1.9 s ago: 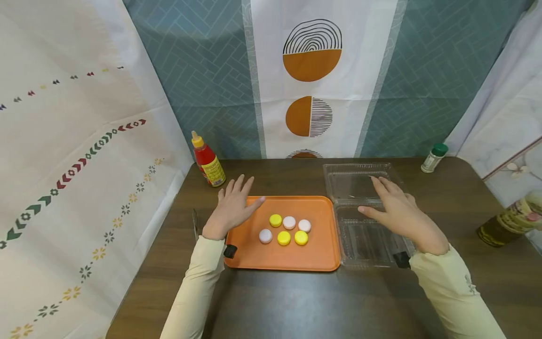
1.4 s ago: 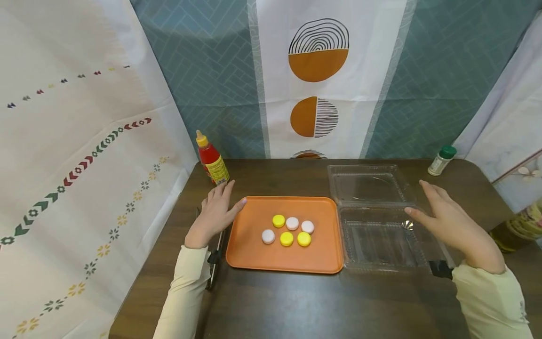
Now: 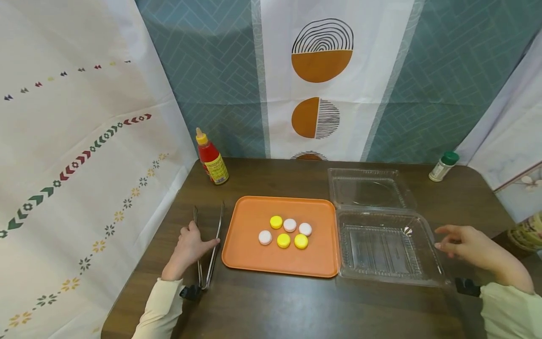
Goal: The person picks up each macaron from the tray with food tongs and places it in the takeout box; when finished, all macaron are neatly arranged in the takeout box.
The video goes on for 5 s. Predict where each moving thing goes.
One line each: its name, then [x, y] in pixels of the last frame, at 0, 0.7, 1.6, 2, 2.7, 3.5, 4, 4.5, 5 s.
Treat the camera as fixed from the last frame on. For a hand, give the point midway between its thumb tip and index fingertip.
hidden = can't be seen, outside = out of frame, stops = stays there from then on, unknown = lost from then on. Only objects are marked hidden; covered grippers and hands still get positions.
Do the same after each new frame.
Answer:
metal food tongs: [207, 248] [206, 248] [196, 232] [212, 219] [242, 215] [247, 220] [251, 222] [249, 218] [253, 216]
left hand: [201, 232] [203, 239] [194, 233] [210, 229] [235, 228] [244, 232] [247, 228] [247, 226] [248, 223]

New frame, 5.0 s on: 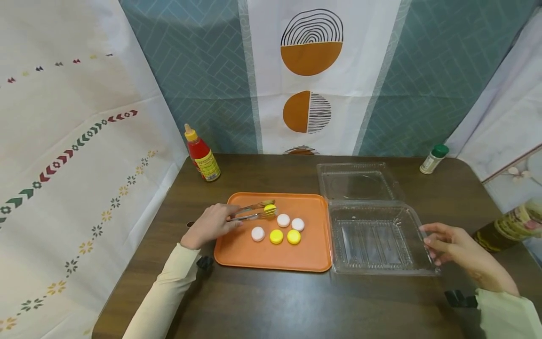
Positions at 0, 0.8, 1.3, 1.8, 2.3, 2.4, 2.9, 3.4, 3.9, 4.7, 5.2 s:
metal food tongs: [236, 217] [271, 195] [308, 193] [342, 207] [358, 213] [359, 214] [359, 218] [361, 219] [361, 219] [339, 200] [314, 196]
yellow macaron: [270, 210] [305, 194] [344, 197] [377, 221] [389, 228] [389, 229] stops
left hand: [240, 220] [271, 197] [308, 199] [341, 212] [357, 221] [359, 222] [358, 226] [358, 228] [358, 229] [337, 207] [313, 204]

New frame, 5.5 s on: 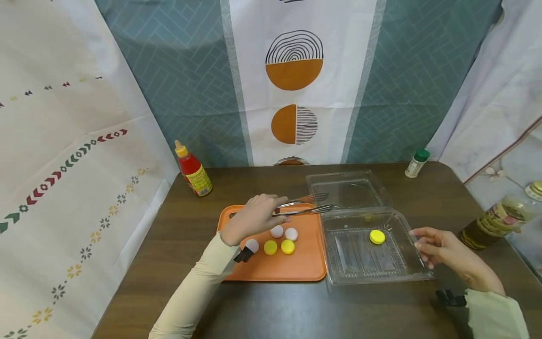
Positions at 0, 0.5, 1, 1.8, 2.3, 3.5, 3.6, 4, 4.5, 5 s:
metal food tongs: [286, 207] [259, 216] [246, 225] [242, 229] [241, 229] [279, 215] [286, 215] [313, 213] [328, 225] [330, 227]
white macaron: [277, 231] [277, 231] [277, 231] [277, 231] [275, 228] [320, 218] [326, 218] [353, 218] [363, 232] [361, 234]
left hand: [287, 212] [262, 221] [249, 230] [245, 236] [244, 233] [281, 218] [287, 218] [314, 217] [329, 230] [332, 233]

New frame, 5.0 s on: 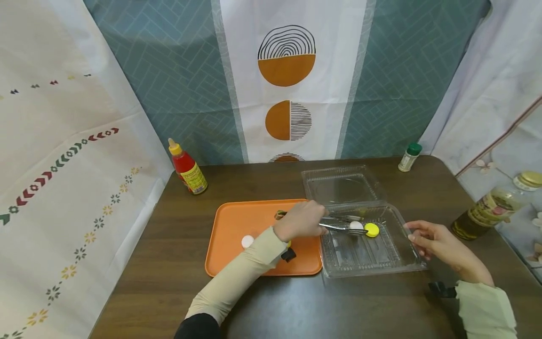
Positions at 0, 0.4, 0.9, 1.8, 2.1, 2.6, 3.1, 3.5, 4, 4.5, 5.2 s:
metal food tongs: [325, 222] [327, 225] [325, 224] [319, 220] [301, 217] [269, 219] [252, 225] [253, 226] [253, 226] [254, 221] [275, 211]
white macaron: [287, 229] [287, 229] [287, 229] [287, 229] [287, 229] [287, 229] [287, 229] [287, 229] [286, 227] [288, 220] [312, 212]
left hand: [326, 228] [327, 231] [326, 230] [318, 224] [304, 220] [269, 223] [254, 230] [255, 229] [255, 229] [256, 228] [277, 216]

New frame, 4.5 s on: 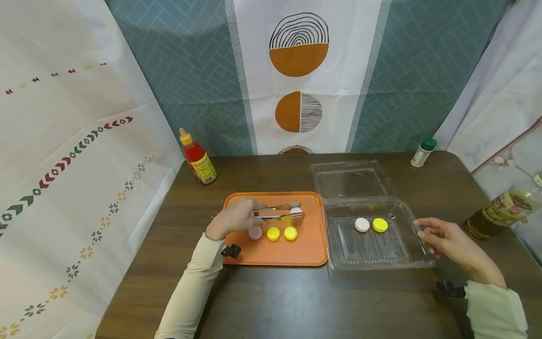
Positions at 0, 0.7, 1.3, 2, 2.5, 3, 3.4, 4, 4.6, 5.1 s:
metal food tongs: [262, 213] [283, 203] [307, 211] [319, 214] [322, 215] [323, 215] [315, 210] [301, 202] [268, 206] [241, 216]
white macaron: [296, 213] [320, 205] [344, 219] [348, 226] stops
left hand: [263, 219] [284, 208] [308, 218] [315, 224] [319, 223] [319, 224] [318, 217] [301, 204] [268, 211] [243, 221]

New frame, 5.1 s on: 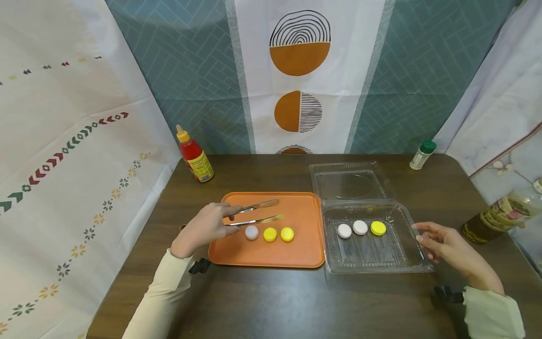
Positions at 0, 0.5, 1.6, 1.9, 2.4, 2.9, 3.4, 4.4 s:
metal food tongs: [238, 217] [216, 234] [214, 237] [214, 229] [228, 219] [255, 210] [285, 207] [348, 220]
white macaron: [252, 233] [252, 233] [251, 230] [250, 223] [267, 216] [294, 214] [324, 219] [383, 239]
left hand: [239, 222] [220, 237] [218, 240] [217, 231] [232, 222] [258, 215] [285, 213] [348, 226]

